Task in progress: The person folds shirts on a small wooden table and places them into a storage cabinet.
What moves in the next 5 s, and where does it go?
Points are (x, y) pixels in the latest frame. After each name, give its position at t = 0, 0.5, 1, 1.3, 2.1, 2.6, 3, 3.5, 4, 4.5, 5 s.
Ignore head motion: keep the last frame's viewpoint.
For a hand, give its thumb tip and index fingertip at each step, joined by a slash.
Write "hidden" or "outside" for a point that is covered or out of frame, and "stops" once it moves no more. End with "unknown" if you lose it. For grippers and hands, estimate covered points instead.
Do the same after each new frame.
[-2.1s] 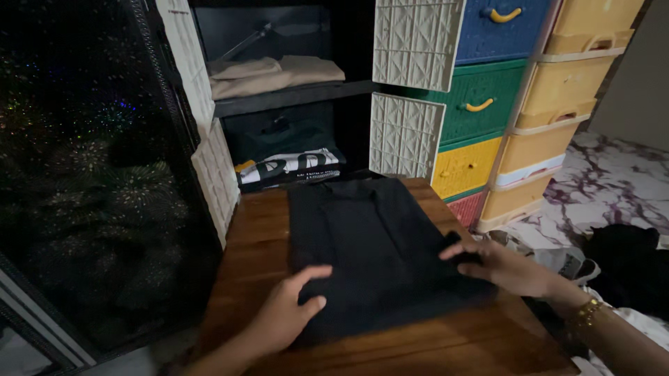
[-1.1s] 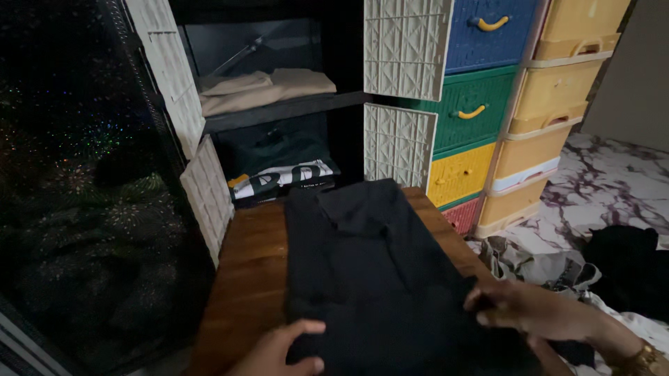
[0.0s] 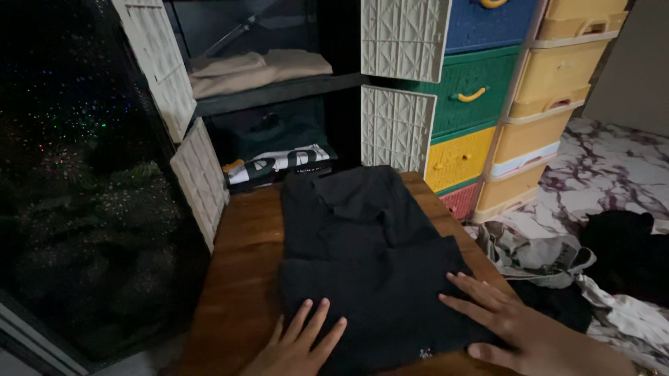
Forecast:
black Black Sabbath t-shirt: (371, 266) (371, 266) (379, 268) (376, 264) (372, 264) (383, 292) (372, 271) (369, 278) stops
left hand: outside/(343, 324) outside/(318, 312) (308, 266)/(292, 261) (304, 249)/(306, 238) (316, 348)/(305, 344) (302, 304)/(315, 304) (299, 261)/(277, 243) (308, 311)/(294, 284) (308, 335)/(305, 302) (294, 246)/(282, 239) (276, 247)/(255, 242)
right hand: (466, 349)/(442, 300) (515, 335)/(464, 281) (449, 243)/(456, 241) (451, 220)/(444, 233) (510, 316)/(471, 295) (529, 238)/(504, 242) (435, 234)/(423, 214) (432, 244)/(425, 236) (446, 255)/(450, 250) (417, 232)/(428, 220) (417, 222)/(422, 207)

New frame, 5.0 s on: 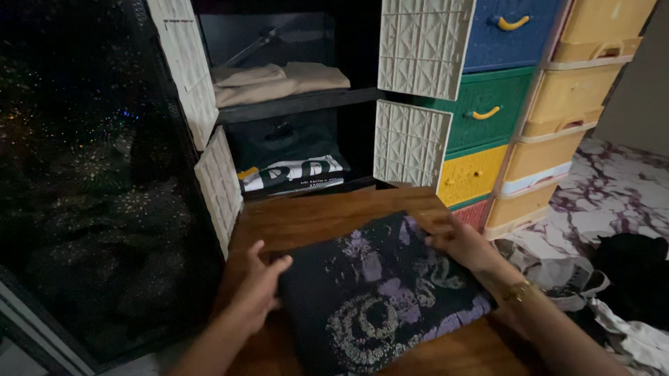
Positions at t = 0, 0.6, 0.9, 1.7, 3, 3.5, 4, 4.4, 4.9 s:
black Black Sabbath t-shirt: (380, 289) (376, 291) (378, 291) (379, 299) (371, 303) (441, 193) (412, 202) (391, 244) (388, 280)
left hand: (288, 254)/(267, 248) (318, 329)/(306, 312) (304, 323)/(289, 305) (390, 370)/(367, 292) (429, 276)/(443, 256) (430, 145)/(422, 113) (349, 156)/(338, 126) (296, 286)/(302, 282) (317, 292)/(321, 265)
right hand: (430, 235)/(435, 221) (446, 253)/(450, 254) (459, 249)/(450, 243) (405, 351)/(388, 275) (440, 275)/(449, 259) (464, 266)/(470, 228) (494, 171)/(497, 165) (494, 294)/(468, 266) (408, 278)/(403, 230)

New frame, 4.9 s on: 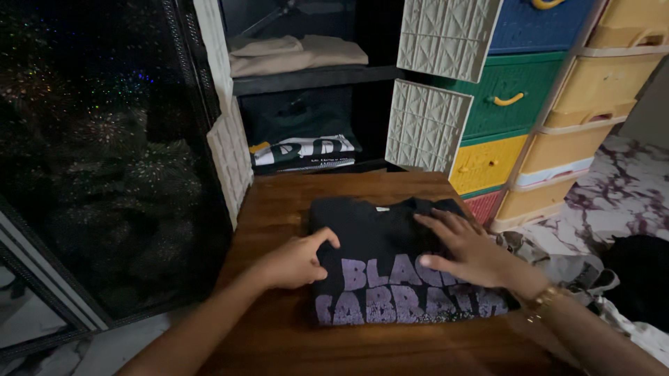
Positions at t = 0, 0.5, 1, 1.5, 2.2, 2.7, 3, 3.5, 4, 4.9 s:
black Black Sabbath t-shirt: (399, 263) (388, 247) (388, 247) (388, 247) (388, 247) (382, 244) (359, 232) (345, 197) (316, 131) (309, 139)
left hand: (326, 270)/(331, 244) (376, 219)/(352, 192) (372, 215)/(352, 189) (386, 246)/(365, 218) (336, 225)/(307, 213) (331, 231)/(306, 223) (302, 212)/(289, 206) (300, 186)/(294, 160) (273, 126)/(268, 115) (314, 163)/(300, 132)
right hand: (419, 262)/(417, 215) (396, 219)/(417, 189) (394, 215)/(411, 188) (379, 235)/(388, 211) (421, 223)/(432, 200) (436, 232)/(435, 190) (416, 217)/(415, 188) (411, 196)/(394, 172) (356, 118)/(348, 98) (323, 134)/(327, 121)

